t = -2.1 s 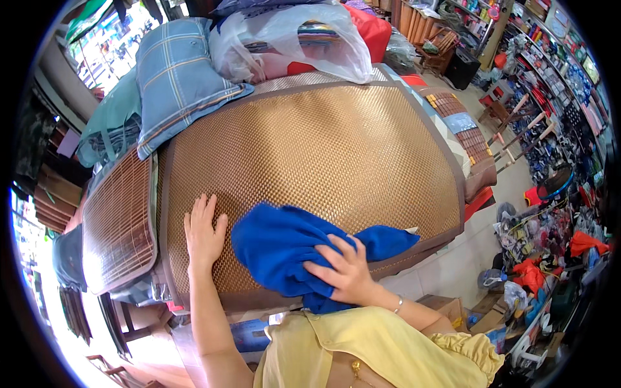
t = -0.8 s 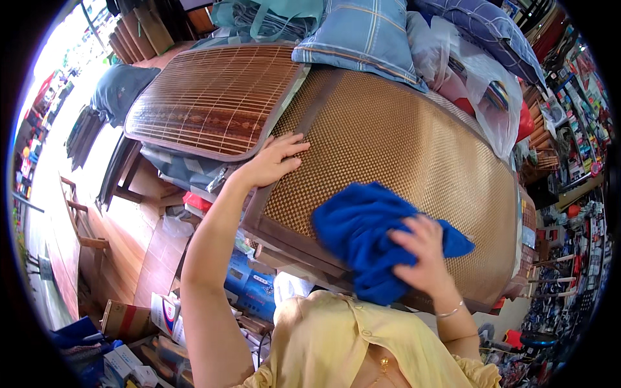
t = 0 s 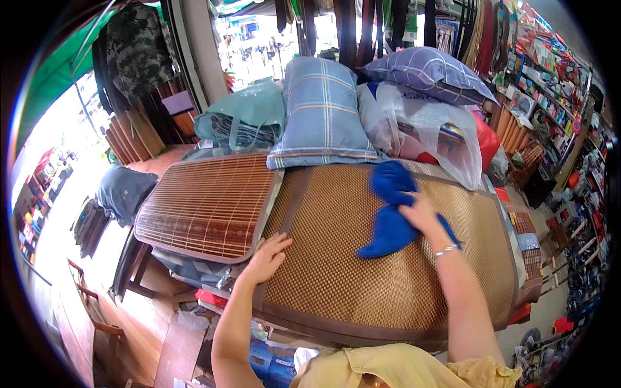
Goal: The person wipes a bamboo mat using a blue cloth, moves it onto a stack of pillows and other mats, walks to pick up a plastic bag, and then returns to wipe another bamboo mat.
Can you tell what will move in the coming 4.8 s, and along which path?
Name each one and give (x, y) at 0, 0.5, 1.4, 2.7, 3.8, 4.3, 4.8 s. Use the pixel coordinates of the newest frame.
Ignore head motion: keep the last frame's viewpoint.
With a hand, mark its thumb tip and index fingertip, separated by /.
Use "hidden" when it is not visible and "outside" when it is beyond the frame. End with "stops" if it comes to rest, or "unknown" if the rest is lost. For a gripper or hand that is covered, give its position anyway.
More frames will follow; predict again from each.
blue cloth: (398, 213) (380, 251) (459, 211) (497, 196) (430, 218) (330, 223) (449, 201)
right hand: (401, 209)/(403, 196) (364, 261)/(361, 236) (460, 203)/(469, 193) (523, 182)/(517, 180) (406, 226)/(408, 205) (307, 240)/(299, 221) (442, 186)/(453, 182)

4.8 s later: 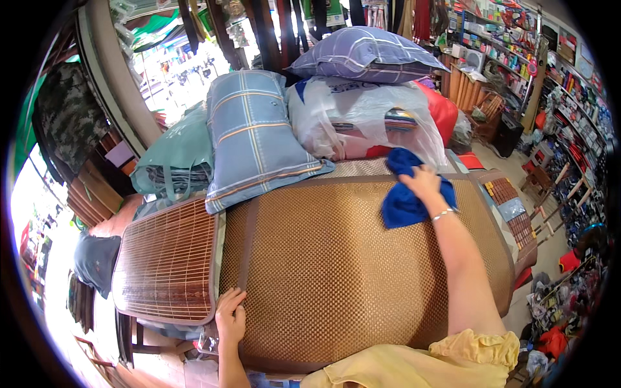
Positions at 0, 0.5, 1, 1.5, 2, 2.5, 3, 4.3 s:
blue cloth: (412, 192) (413, 245) (452, 232) (373, 283) (445, 199) (438, 281) (460, 282) (442, 298)
golden woven bamboo mat with brown border: (354, 270) (360, 267) (358, 261) (359, 260) (354, 264) (358, 257) (358, 251) (362, 256)
left hand: (239, 307)/(243, 296) (293, 283)/(292, 261) (291, 258)/(282, 235) (331, 244)/(319, 221) (332, 249)/(322, 225) (331, 246)/(321, 223) (324, 242)/(316, 221) unknown
right hand: (401, 178)/(413, 169) (404, 255)/(407, 235) (449, 225)/(457, 210) (382, 309)/(370, 288) (446, 184)/(455, 180) (435, 297)/(443, 272) (471, 287)/(483, 271) (430, 316)/(446, 300)

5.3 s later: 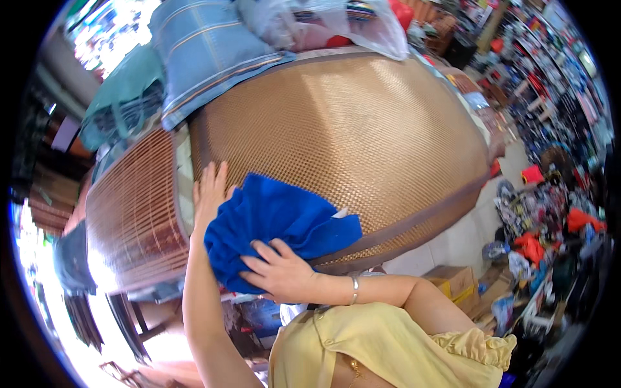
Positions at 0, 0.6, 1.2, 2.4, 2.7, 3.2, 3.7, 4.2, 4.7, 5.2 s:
blue cloth: (272, 228) (387, 150) (352, 148) hidden hidden hidden hidden hidden hidden hidden
golden woven bamboo mat with brown border: (335, 160) (328, 143) (341, 109) (341, 109) (341, 109) hidden hidden hidden hidden hidden
left hand: (233, 186)/(221, 163) (244, 181)/(231, 163) (292, 164)/(277, 152) (485, 166)/(479, 166) (488, 167)/(483, 169) (493, 144)/(490, 147) (474, 105)/(472, 107) (442, 61)/(441, 61) (415, 34)/(413, 37) (401, 16)/(399, 19)
right hand: (267, 293)/(247, 272) (448, 161)/(456, 132) (486, 254)/(480, 258) (544, 175)/(540, 176) (524, 171)/(521, 173) (511, 116)/(510, 118) (491, 86)/(490, 88) (466, 59)/(466, 61) (434, 30)/(433, 32) (428, 37)/(431, 40)

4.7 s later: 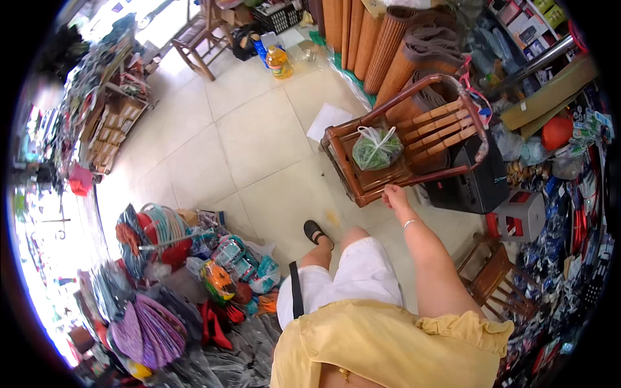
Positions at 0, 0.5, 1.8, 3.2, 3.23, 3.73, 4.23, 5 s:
clear plastic bag of vegetables: (376, 149) (377, 157) (258, 4) outside outside outside outside hidden
left hand: (265, 329)/(264, 327) (229, 270)/(229, 273) (251, 8)/(238, 1) (217, 89)/(221, 95) (218, 88)/(222, 94) (202, 75)/(203, 78) (195, 56)/(198, 55) (268, 67)/(268, 71)
right hand: (384, 188)/(383, 186) (380, 157)/(386, 163) (265, 5)/(257, 8) outside outside (327, 14)/(334, 13) (255, 72)/(260, 79) (236, 221)/(245, 223)

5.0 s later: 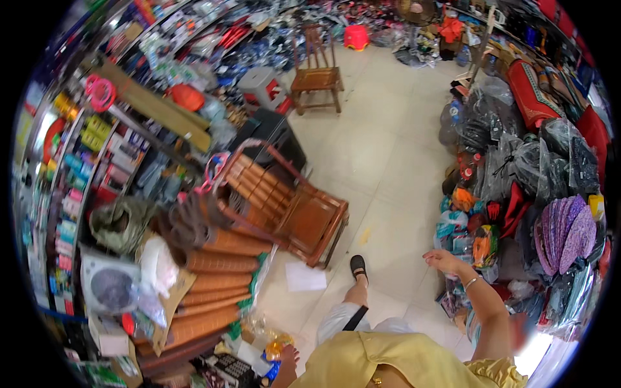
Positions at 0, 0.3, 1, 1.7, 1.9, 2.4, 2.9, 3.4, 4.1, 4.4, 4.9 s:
blue cloth: hidden hidden (575, 84) (575, 84) (575, 84) (575, 84) (575, 84) (575, 84) (581, 101) stops
left hand: (290, 344)/(292, 343) (312, 275)/(311, 273) (363, 127)/(360, 131) (385, 55)/(382, 58) (404, 52)/(402, 52) (429, 38)/(429, 37) (476, 32)/(475, 34) (513, 48)/(512, 48) (562, 81)/(562, 83) (578, 92)/(579, 93) (589, 105)/(591, 109)
right hand: (427, 262)/(423, 257) (451, 274)/(453, 273) (458, 115)/(456, 117) (456, 119)/(456, 123) (457, 88)/(457, 90) (461, 51)/(461, 55) (496, 75)/(495, 78) (557, 67)/(561, 69) (584, 101)/(589, 109) stops

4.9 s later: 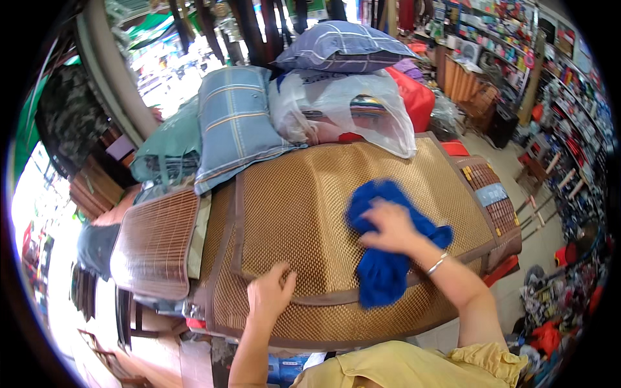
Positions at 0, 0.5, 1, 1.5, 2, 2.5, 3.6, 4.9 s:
blue cloth: (390, 238) (410, 214) (317, 261) (424, 199) (281, 243) (255, 252) (370, 284) (449, 260)
golden woven bamboo mat with brown border: (359, 218) (333, 250) (333, 246) (323, 247) (303, 250) (286, 254) (344, 247) (349, 240)
left hand: (292, 275)/(284, 267) (224, 321)/(220, 319) (301, 279)/(284, 254) (305, 278)/(283, 252) (310, 279)/(297, 257) (326, 272)/(308, 257) (306, 277)/(291, 249) (337, 230)/(318, 207)
right hand: (368, 239)/(366, 214) (404, 202)/(405, 184) (302, 264)/(286, 246) (426, 188)/(431, 174) (264, 246)/(251, 234) (262, 268)/(242, 257) (361, 308)/(352, 285) (444, 253)/(446, 235)

